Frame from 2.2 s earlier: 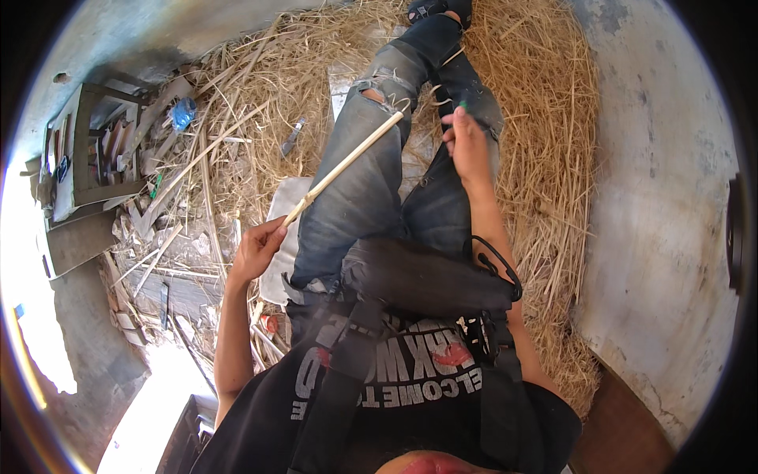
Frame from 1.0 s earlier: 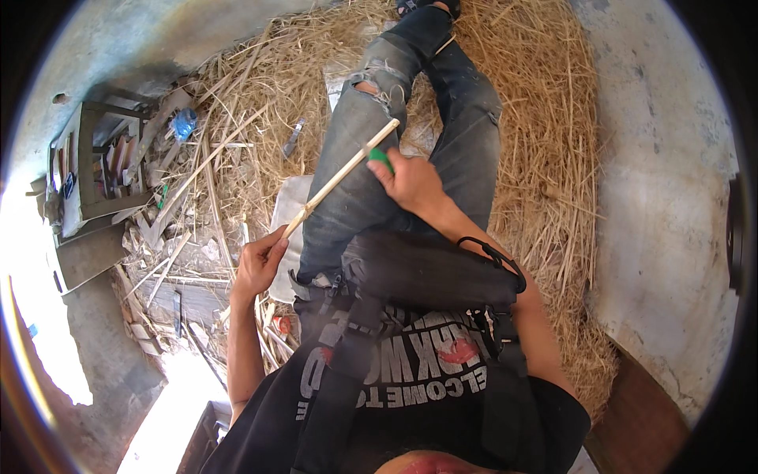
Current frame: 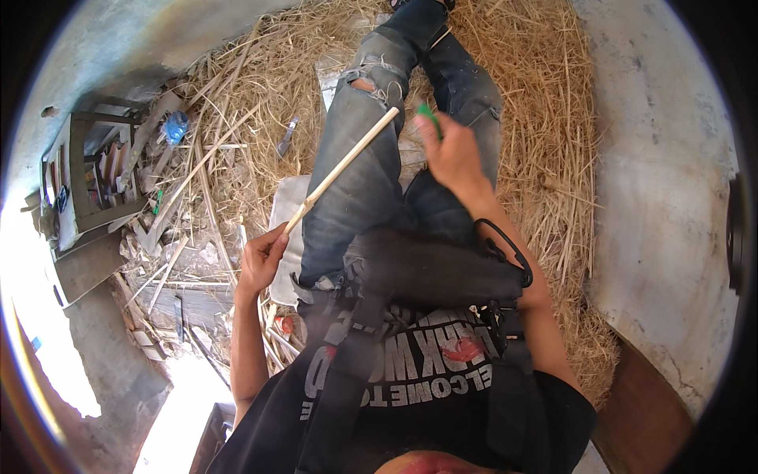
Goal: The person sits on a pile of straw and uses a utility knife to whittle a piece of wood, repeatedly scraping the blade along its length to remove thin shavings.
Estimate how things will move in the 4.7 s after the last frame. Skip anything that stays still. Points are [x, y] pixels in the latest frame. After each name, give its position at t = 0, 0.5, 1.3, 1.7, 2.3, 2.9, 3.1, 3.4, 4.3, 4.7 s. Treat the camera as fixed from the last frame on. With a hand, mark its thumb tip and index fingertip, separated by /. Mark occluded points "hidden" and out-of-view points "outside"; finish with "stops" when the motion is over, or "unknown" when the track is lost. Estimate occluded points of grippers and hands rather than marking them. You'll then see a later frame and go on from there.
long pale wooden stick: [314, 197] [318, 190] [322, 175] [323, 176] [324, 182] [324, 182] [327, 178] [342, 162] [328, 178] [335, 170]
green utility knife: [429, 116] [385, 148] [454, 115] [406, 132] [422, 106] [422, 139] [394, 135] [378, 145] [404, 124] [386, 137]
left hand: [285, 237]/[286, 224] [288, 226]/[295, 217] [294, 217]/[289, 203] [303, 210]/[296, 198] [300, 212]/[300, 198] [300, 211]/[305, 196] [305, 205]/[307, 192] [322, 187]/[323, 176] [307, 205]/[308, 193] [315, 194]/[318, 182]
right hand: [418, 119]/[426, 125] [383, 144]/[407, 149] [445, 111]/[447, 119] [400, 138]/[401, 138] [424, 104]/[419, 121] [405, 111]/[405, 136] [382, 127]/[389, 151] [369, 141]/[382, 164] [401, 111]/[405, 139] [378, 134]/[390, 161]

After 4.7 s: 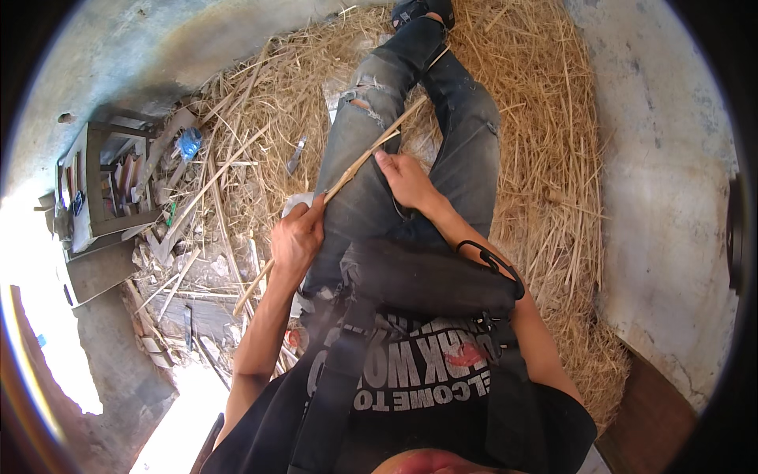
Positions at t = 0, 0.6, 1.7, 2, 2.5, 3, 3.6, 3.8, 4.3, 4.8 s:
green utility knife: [386, 155] [416, 163] [393, 153] [371, 174] [412, 132] [379, 160] [392, 156] [388, 154] [376, 185] [387, 152]
left hand: [319, 209]/[322, 198] [321, 204]/[327, 190] [324, 205]/[333, 188] [325, 203]/[330, 187] [319, 210]/[314, 200] [334, 201]/[327, 193] [332, 205]/[328, 195] [335, 207]/[331, 196] stops
right hand: [377, 152]/[391, 179] [405, 134]/[408, 166] [370, 155]/[375, 169] [350, 183]/[360, 184] [414, 123]/[416, 154] [375, 152]/[386, 181] [369, 158]/[380, 177] [360, 168]/[369, 173] [360, 205]/[372, 201] [359, 164]/[375, 168]

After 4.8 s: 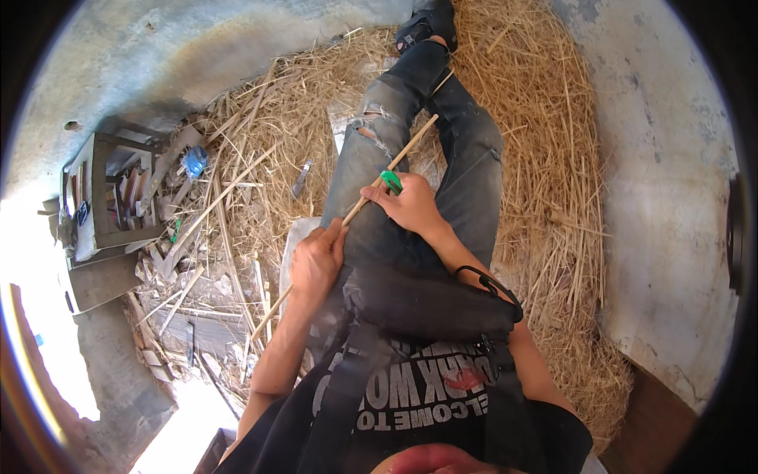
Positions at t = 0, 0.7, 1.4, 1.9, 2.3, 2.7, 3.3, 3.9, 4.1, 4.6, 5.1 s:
green utility knife: [392, 181] [393, 199] [384, 200] [392, 190] [390, 191] [387, 199] [391, 192] [391, 204] [392, 195] [388, 206] [392, 199]
right hand: [365, 194]/[380, 197] [371, 219]/[386, 222] [377, 203]/[393, 210] [400, 182]/[396, 204] [394, 179]/[395, 207] [388, 181]/[394, 215] [392, 179]/[399, 209] [387, 178]/[401, 215] [390, 179]/[399, 214] [383, 180]/[400, 217] [383, 182]/[396, 215]

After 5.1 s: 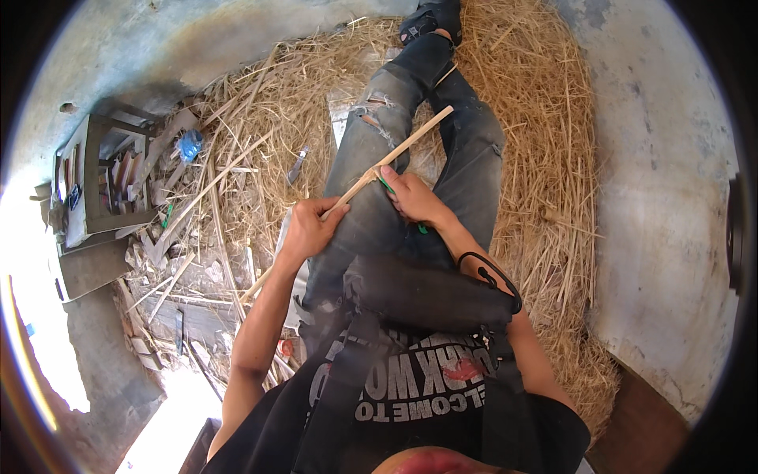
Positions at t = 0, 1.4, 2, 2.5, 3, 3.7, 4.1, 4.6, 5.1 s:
long pale wooden stick: [353, 191] [345, 189] [315, 219] [336, 206] [326, 209] [306, 222] [336, 207] [351, 194] [340, 201]
green utility knife: [390, 187] [412, 157] [417, 156] [387, 175] [401, 168] [391, 173] [386, 179] [382, 184] [404, 161]
left hand: [345, 207]/[342, 201] [335, 212]/[334, 207] [296, 246]/[298, 240] [323, 227]/[322, 217] [310, 233]/[308, 226] [284, 249]/[282, 237] [319, 231]/[317, 221] [338, 213]/[337, 204] [319, 229]/[315, 218]
right hand: [382, 170]/[393, 203] [412, 155]/[405, 176] [417, 145]/[418, 170] [383, 171]/[386, 187] [398, 166]/[400, 188] [387, 165]/[391, 186] [381, 172]/[386, 193] [377, 179]/[385, 202] [408, 157]/[408, 181]

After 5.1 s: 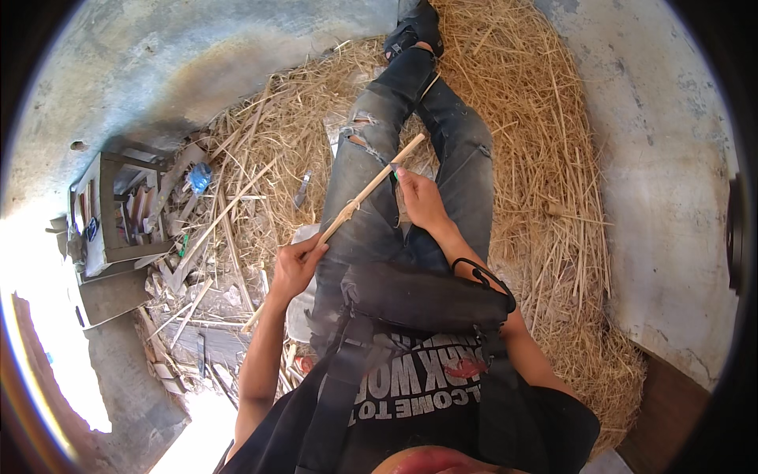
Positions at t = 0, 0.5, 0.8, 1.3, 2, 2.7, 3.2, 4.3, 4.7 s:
long pale wooden stick: [341, 218] [328, 237] [349, 211] [333, 226] [355, 176] [347, 185] [340, 192] [346, 180] [349, 184]
green utility knife: [397, 174] [398, 177] [376, 203] [399, 171] [385, 171] [377, 170] [413, 139] [400, 163] [386, 168]
left hand: [323, 246]/[320, 235] [309, 263]/[308, 250] [336, 234]/[334, 222] [313, 252]/[319, 235] [338, 198]/[343, 182] [333, 202]/[338, 190] [321, 214]/[328, 200] [329, 202]/[332, 191] [330, 207]/[335, 192]
right hand: [399, 170]/[403, 193] [390, 175]/[393, 189] [370, 199]/[381, 216] [393, 167]/[398, 186] [382, 166]/[388, 188] [374, 164]/[383, 189] [413, 136]/[413, 156] [384, 159]/[389, 183] [361, 177]/[367, 183]

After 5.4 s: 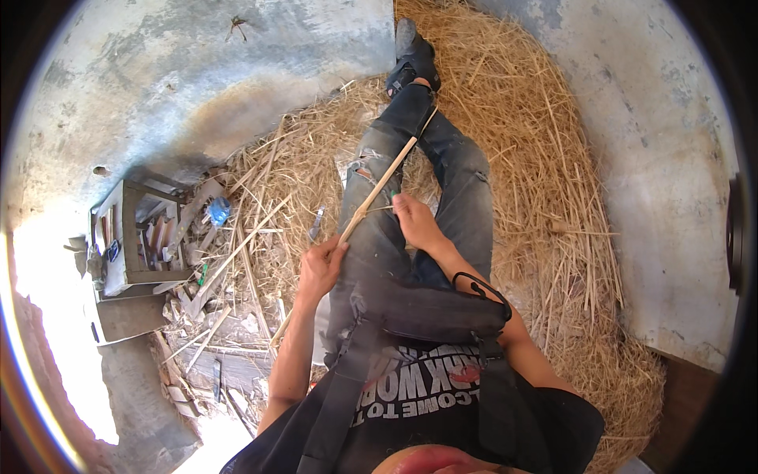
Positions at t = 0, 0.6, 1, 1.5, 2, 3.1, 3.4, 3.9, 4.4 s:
long pale wooden stick: [351, 228] [346, 236] [326, 260] [331, 262] [349, 238] [278, 294] [335, 250] [349, 243] [336, 257]
green utility knife: [396, 206] [373, 217] [375, 217] [395, 204] [375, 221] [409, 196] [425, 198] [373, 227] [362, 239]
left hand: [344, 244]/[340, 235] [342, 251]/[336, 243] [317, 279]/[313, 268] [313, 287]/[313, 279] [341, 251]/[341, 246] [264, 323]/[271, 320] [322, 270]/[326, 268] [341, 256]/[339, 260] [325, 275]/[323, 280]
right hand: [394, 199]/[396, 208] [367, 220]/[386, 223] [368, 220]/[387, 222] [387, 209]/[401, 213] [370, 226]/[387, 230] [402, 195]/[411, 207] [413, 197]/[420, 216] [368, 230]/[385, 237] [354, 245]/[375, 242]

